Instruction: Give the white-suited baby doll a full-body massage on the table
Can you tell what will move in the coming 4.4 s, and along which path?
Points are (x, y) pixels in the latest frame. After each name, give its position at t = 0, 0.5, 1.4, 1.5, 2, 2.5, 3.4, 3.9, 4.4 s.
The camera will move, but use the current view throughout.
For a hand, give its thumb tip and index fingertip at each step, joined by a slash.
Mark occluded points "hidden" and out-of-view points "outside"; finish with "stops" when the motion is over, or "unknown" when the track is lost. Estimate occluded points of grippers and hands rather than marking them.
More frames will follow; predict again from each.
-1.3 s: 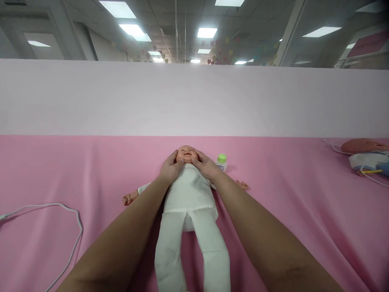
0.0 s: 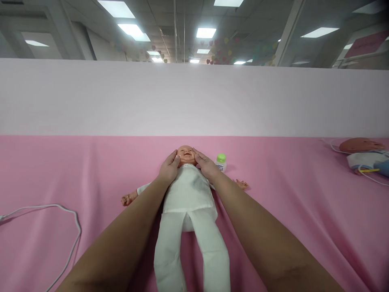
left hand: (179, 155)/(176, 151) (185, 160)/(176, 150) (186, 161)/(178, 150) (183, 159)/(176, 150) (186, 160)/(177, 150) (180, 157)/(176, 150) (181, 158)/(175, 151) unknown
right hand: (194, 153)/(191, 148) (190, 159)/(192, 148) (189, 160)/(192, 148) (190, 158)/(192, 148) (188, 160)/(191, 149) (192, 156)/(190, 149) (192, 157)/(190, 150) (194, 156)/(191, 151) (225, 160)/(219, 151)

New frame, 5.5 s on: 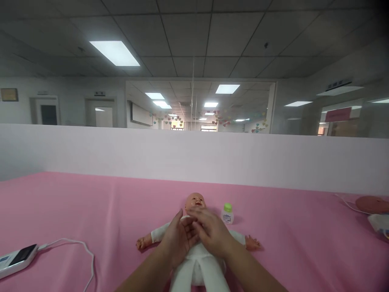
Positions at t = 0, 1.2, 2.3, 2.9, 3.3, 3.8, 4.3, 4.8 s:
left hand: (185, 209)/(197, 216) (180, 207)/(196, 209) (170, 202)/(187, 205) (181, 210)/(189, 211) (188, 216)/(192, 217) (213, 266)/(213, 239) (219, 257)/(219, 234) (195, 228)/(192, 216)
right hand: (196, 225)/(186, 212) (179, 266)/(186, 224) outside/(175, 238) (193, 251)/(196, 224) (199, 265)/(193, 240) (216, 241)/(216, 227) (216, 248)/(212, 229) (216, 247)/(213, 228)

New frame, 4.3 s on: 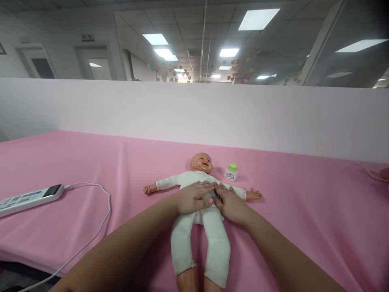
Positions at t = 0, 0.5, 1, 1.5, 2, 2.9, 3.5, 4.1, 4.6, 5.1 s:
left hand: (215, 207)/(218, 188) (194, 182)/(192, 173) (194, 183)/(193, 174) (196, 184)/(193, 173) (218, 214)/(222, 194) (196, 183)/(192, 175) (195, 184)/(193, 176) (218, 223)/(224, 201) (195, 181)/(190, 172) (193, 182)/(191, 174)
right hand: (213, 198)/(211, 184) (213, 198)/(212, 183) (194, 213)/(190, 190) (211, 190)/(217, 180) (211, 193)/(216, 181) (193, 224)/(184, 205) (210, 189)/(214, 179) (214, 191)/(217, 181) (214, 194)/(218, 182) (196, 214)/(189, 196)

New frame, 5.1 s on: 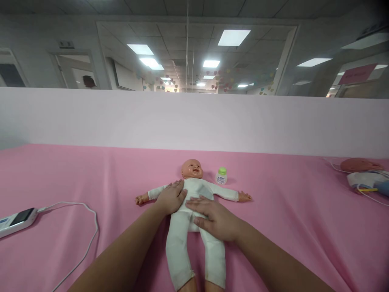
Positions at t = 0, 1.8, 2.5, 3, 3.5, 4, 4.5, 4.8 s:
left hand: (186, 190)/(183, 182) (152, 187)/(149, 188) (147, 187)/(146, 186) (149, 187)/(148, 185) stops
right hand: (191, 223)/(183, 206) (239, 188)/(241, 190) (238, 188)/(237, 192) (242, 191)/(239, 188) (240, 187)/(238, 188) (242, 193)/(239, 189) (240, 186)/(240, 190) (242, 193)/(238, 188)

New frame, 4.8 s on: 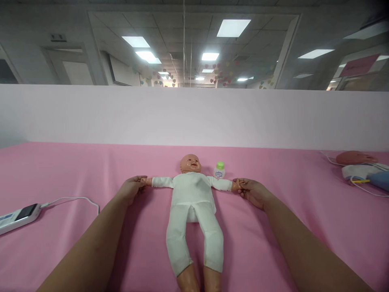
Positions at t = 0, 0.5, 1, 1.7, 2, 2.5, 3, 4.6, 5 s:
left hand: (149, 182)/(148, 178) (149, 179)/(147, 182) (149, 182)/(148, 180) (149, 182)/(147, 179) (150, 181)/(148, 180) (148, 181)/(147, 180) (150, 181)/(146, 182) (163, 175)/(161, 174) (182, 193)/(189, 187)
right hand: (239, 186)/(234, 182) (235, 180)/(238, 186) (237, 186)/(234, 184) (237, 183)/(235, 181) (236, 187)/(235, 185) (235, 179)/(233, 181) (235, 188)/(235, 187) (227, 176)/(229, 171) (208, 194)/(197, 189)

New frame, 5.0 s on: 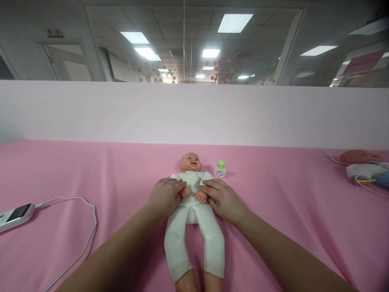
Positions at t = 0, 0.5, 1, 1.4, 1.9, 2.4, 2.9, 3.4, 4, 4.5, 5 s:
left hand: (181, 192)/(189, 186) (161, 172)/(161, 173) (158, 172)/(156, 172) (182, 190)/(187, 183) (166, 175)/(165, 172) (158, 173)/(155, 173) (182, 188)/(183, 181) (166, 175)/(164, 174) (169, 177)/(167, 172) (183, 190)/(186, 180) (156, 173)/(154, 175)
right hand: (208, 194)/(197, 189) (231, 173)/(234, 171) (232, 171)/(238, 168) (205, 197)/(197, 191) (228, 174)/(232, 166) unknown

